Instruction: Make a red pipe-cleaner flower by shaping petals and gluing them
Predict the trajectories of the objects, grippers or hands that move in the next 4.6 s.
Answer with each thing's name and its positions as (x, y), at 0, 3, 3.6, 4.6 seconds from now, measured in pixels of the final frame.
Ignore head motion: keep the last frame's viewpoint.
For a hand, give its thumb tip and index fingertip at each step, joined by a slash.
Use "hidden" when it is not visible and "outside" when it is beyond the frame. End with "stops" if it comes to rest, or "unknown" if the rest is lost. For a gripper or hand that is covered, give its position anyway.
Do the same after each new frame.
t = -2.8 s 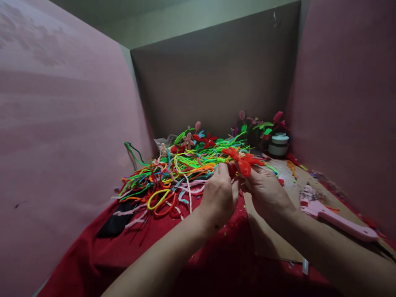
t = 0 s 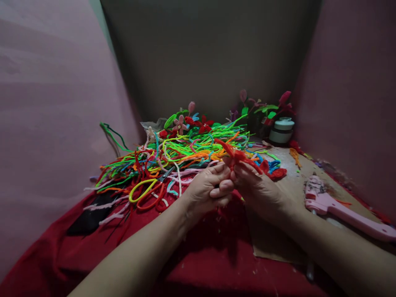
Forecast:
red pipe-cleaner flower: (238, 157) (245, 163) (242, 155) (244, 171)
left hand: (232, 170)/(231, 175) (231, 179)/(232, 185) (243, 177)/(241, 184) (243, 187)/(237, 192)
right hand: (236, 167)/(233, 169) (235, 170)/(225, 167) (239, 169)/(224, 167) (234, 184)/(226, 178)

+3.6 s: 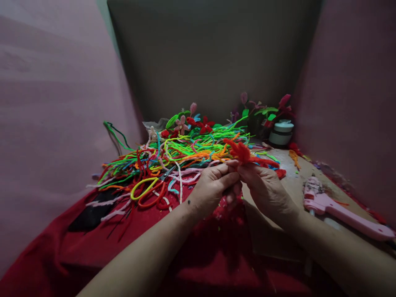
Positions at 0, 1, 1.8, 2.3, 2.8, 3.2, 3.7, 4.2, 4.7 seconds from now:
red pipe-cleaner flower: (243, 154) (245, 169) (243, 171) (247, 161) (244, 160) (244, 159) (245, 162) (244, 167) (247, 154)
left hand: (243, 174)/(241, 182) (244, 184)/(238, 189) (219, 155)/(221, 178) (232, 175)/(239, 190) (256, 184)/(245, 193) (256, 182)/(245, 190) (238, 174)/(229, 173) (231, 163)/(226, 159) (248, 183)/(240, 169)
right hand: (239, 167)/(225, 165) (235, 182)/(227, 176) (237, 182)/(230, 175) (244, 174)/(236, 171) unknown

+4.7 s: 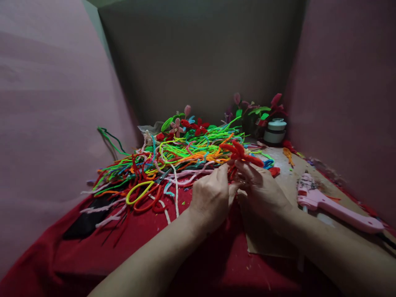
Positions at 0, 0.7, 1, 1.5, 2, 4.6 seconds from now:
red pipe-cleaner flower: (238, 154) (234, 154) (234, 153) (239, 158) (237, 158) (234, 176)
left hand: (241, 183)/(232, 169) (231, 168)/(230, 179) (231, 167)/(233, 178) (231, 177)/(234, 171) (231, 169)/(231, 181) (218, 182)/(229, 198)
right hand: (240, 160)/(230, 171) (233, 166)/(228, 175) (234, 163)/(229, 174) (232, 167)/(228, 163) (231, 167)/(221, 170) unknown

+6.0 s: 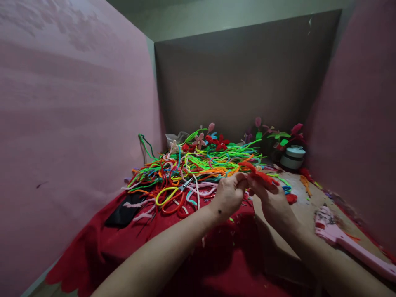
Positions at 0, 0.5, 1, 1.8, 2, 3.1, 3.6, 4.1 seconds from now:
red pipe-cleaner flower: (257, 174) (247, 175) (251, 187) (247, 180) (246, 181) (253, 179) stops
left hand: (248, 182)/(252, 188) (245, 184)/(242, 193) (243, 199)/(247, 204) (245, 193)/(250, 196) (247, 194)/(248, 203) (245, 188)/(248, 191) (246, 193)/(248, 200) (243, 192)/(250, 195)
right hand: (248, 180)/(245, 179) (246, 185)/(238, 184) (247, 192)/(245, 196) (247, 193)/(242, 192) unknown

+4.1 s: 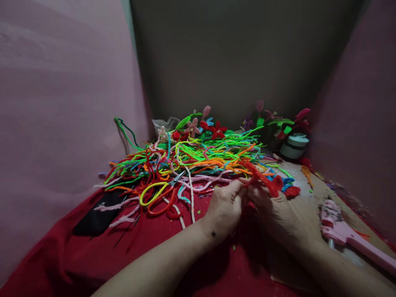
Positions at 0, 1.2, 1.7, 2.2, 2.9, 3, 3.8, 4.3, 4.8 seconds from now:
red pipe-cleaner flower: (259, 177) (263, 180) (267, 181) (269, 179) (265, 178) (264, 175) stops
left hand: (246, 190)/(254, 192) (250, 191)/(259, 194) (251, 192)/(257, 201) (255, 192)/(248, 206) (250, 192)/(254, 198) (252, 190)/(252, 199) (252, 195)/(256, 201) (253, 190)/(252, 199) (254, 189)/(256, 193)

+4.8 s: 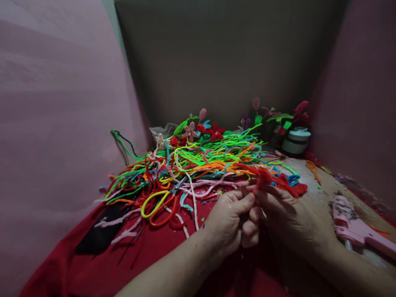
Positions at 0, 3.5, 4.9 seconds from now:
left hand: (257, 193)/(259, 197) (250, 196)/(258, 195) (244, 197)/(253, 197)

